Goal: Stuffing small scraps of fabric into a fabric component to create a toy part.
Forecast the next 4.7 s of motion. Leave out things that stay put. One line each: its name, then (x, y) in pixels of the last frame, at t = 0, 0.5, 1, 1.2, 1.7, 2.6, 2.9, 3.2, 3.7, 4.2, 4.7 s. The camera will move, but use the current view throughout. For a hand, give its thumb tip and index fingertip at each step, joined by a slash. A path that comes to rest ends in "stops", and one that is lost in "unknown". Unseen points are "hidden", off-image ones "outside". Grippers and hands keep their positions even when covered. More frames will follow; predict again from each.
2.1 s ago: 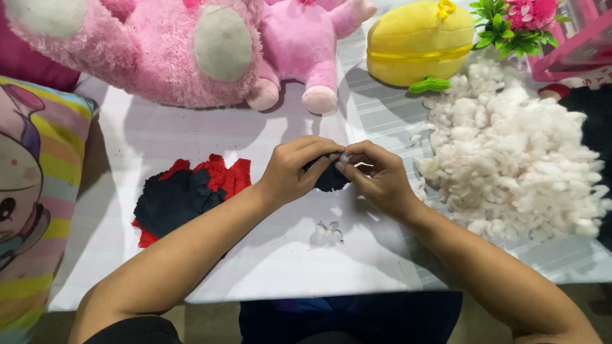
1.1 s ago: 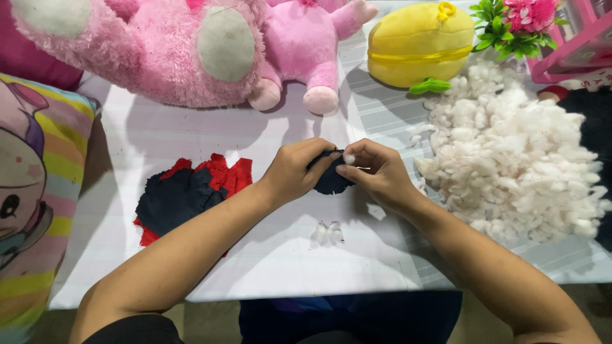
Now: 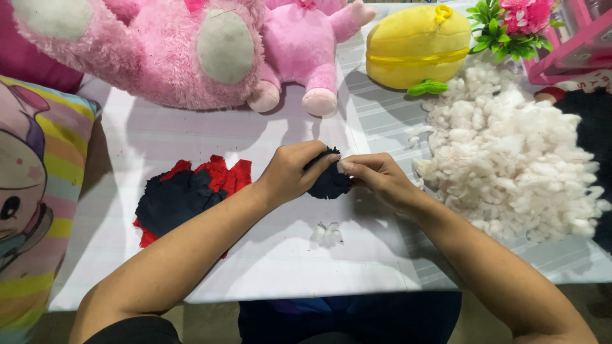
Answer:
black fabric pouch: (328, 176) (328, 175) (327, 176) (327, 176) (327, 176) (324, 177) (323, 178) (321, 165) (320, 160) (326, 159) (327, 166)
loose white stuffing clump: (326, 234) (326, 234) (326, 234) (326, 234) (326, 234) (326, 234) (326, 234) (326, 234) (328, 216) (358, 152) (350, 153)
left hand: (335, 154)/(329, 162) (335, 155)/(329, 162) (335, 156)/(330, 163) (335, 156)/(331, 163) (335, 156)/(329, 163) (334, 156)/(328, 164) (335, 156)/(328, 163) (322, 137)/(314, 154) (316, 130)/(309, 152) (317, 133)/(312, 152) (327, 146)/(327, 152)
right hand: (345, 166)/(331, 171) (342, 167)/(341, 157) (338, 173)/(335, 172) (339, 174)/(334, 173) (339, 173)/(335, 171) (338, 177)/(336, 177) (337, 180)/(337, 182) (334, 184)/(355, 171) (322, 223)/(314, 228) (352, 158)/(353, 146) (348, 158)/(347, 151)

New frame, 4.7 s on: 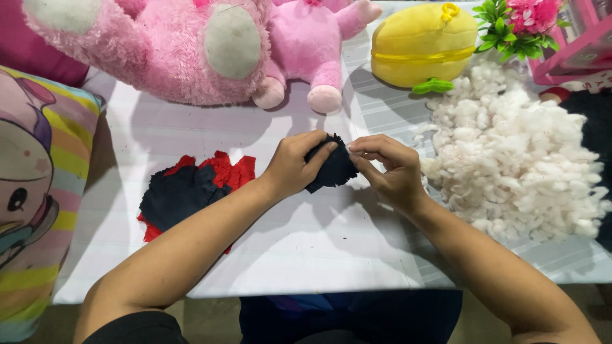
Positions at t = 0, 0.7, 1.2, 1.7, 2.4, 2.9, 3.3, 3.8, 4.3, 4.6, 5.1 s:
black fabric pouch: (332, 163) (330, 170) (331, 171) (330, 171) (334, 175) (334, 179) (330, 171) (333, 178) (333, 170) stops
loose white stuffing clump: (355, 151) (348, 157) (346, 158) (345, 158) (344, 158) hidden hidden hidden hidden (364, 150) (351, 149)
left hand: (331, 143)/(332, 149) (336, 149)/(338, 152) (338, 150)/(340, 151) (338, 151)/(340, 152) (338, 149)/(338, 151) (341, 154)/(341, 156) (336, 148)/(337, 150) (339, 152)/(339, 156) (334, 145)/(334, 147) stops
right hand: (353, 155)/(352, 149) (343, 167)/(345, 153) (346, 164)/(345, 156) (341, 169)/(343, 160) (347, 166)/(345, 160) (348, 169)/(343, 172) (345, 168)/(344, 159) (352, 167)/(341, 167) (347, 163)/(354, 154) (373, 151)/(369, 139) (357, 153)/(354, 148)

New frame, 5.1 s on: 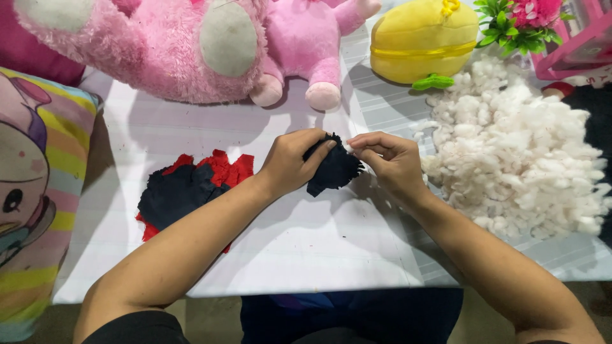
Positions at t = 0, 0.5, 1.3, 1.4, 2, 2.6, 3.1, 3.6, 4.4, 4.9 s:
left hand: (332, 141)/(330, 145) (334, 145)/(334, 148) (335, 146)/(333, 149) (334, 147)/(334, 150) (338, 150)/(339, 151) (334, 145)/(336, 149) (337, 148)/(336, 150) (338, 151)/(337, 152) (345, 156)/(341, 150) (343, 151)/(341, 144)
right hand: (355, 151)/(353, 145) (351, 151)/(356, 141) (338, 168)/(340, 155) (338, 165)/(340, 157) (344, 159)/(347, 147) (343, 161)/(347, 150) (344, 162)/(341, 154) (344, 163)/(342, 160) (351, 151)/(353, 147) (352, 150)/(352, 144)

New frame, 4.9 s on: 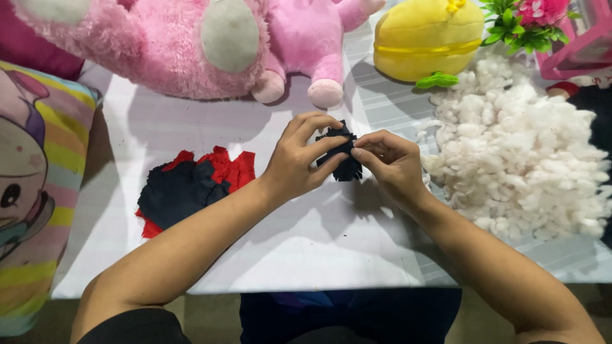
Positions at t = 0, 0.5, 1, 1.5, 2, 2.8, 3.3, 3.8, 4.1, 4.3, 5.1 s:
black fabric pouch: (340, 154) (340, 154) (342, 160) (336, 160) (337, 163) (333, 170) stops
left hand: (346, 151)/(344, 143) (343, 150)/(345, 148) (345, 153)/(346, 153) (343, 152)/(345, 151) (343, 147)/(339, 129) (335, 143)/(338, 140) stops
right hand: (355, 149)/(355, 143) (353, 152)/(351, 148) (349, 156)/(356, 155) (342, 166)/(343, 154) (355, 159)/(346, 153) (341, 166)/(341, 158) (343, 169)/(340, 159) (342, 172)/(340, 158) (344, 168)/(342, 161) (341, 170)/(341, 162) (343, 166)/(342, 168)

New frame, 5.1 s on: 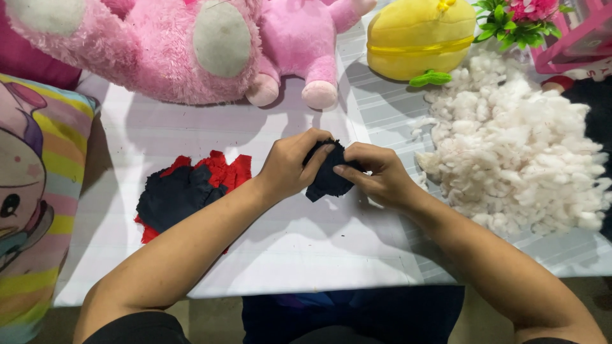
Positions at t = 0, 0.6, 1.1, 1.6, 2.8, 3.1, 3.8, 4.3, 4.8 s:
wispy white stuffing piece: (420, 125) (420, 125) hidden hidden (358, 138) (352, 148) (347, 153) stops
left hand: (329, 145)/(333, 142) (341, 162)/(339, 136) (334, 157)/(331, 146) (335, 156)/(332, 148) (340, 157)/(335, 151) (341, 158)/(336, 151) (339, 159)/(337, 149) (342, 162)/(340, 152) (334, 150)/(331, 161)
right hand: (339, 166)/(338, 168) (350, 157)/(346, 152) (393, 143)/(380, 126) (405, 139)/(392, 126) (359, 138)/(356, 131) (354, 155)/(347, 149) (349, 155)/(346, 152) stops

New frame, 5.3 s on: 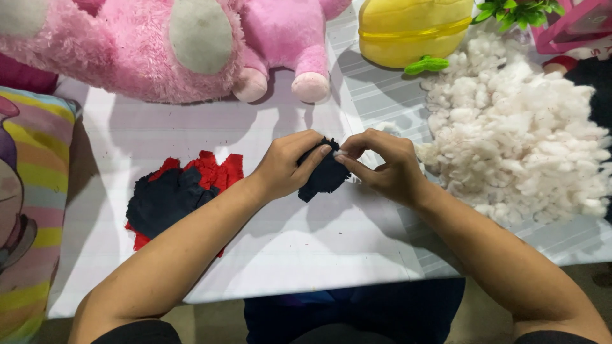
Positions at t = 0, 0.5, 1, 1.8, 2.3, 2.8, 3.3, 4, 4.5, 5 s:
left hand: (326, 145)/(326, 155) (328, 144)/(327, 155) (328, 145)/(327, 156) (332, 148)/(331, 155) (330, 147)/(328, 152) (329, 146)/(328, 151) (329, 146)/(328, 153) (329, 146)/(328, 151) (330, 147)/(335, 150) (326, 142)/(335, 143)

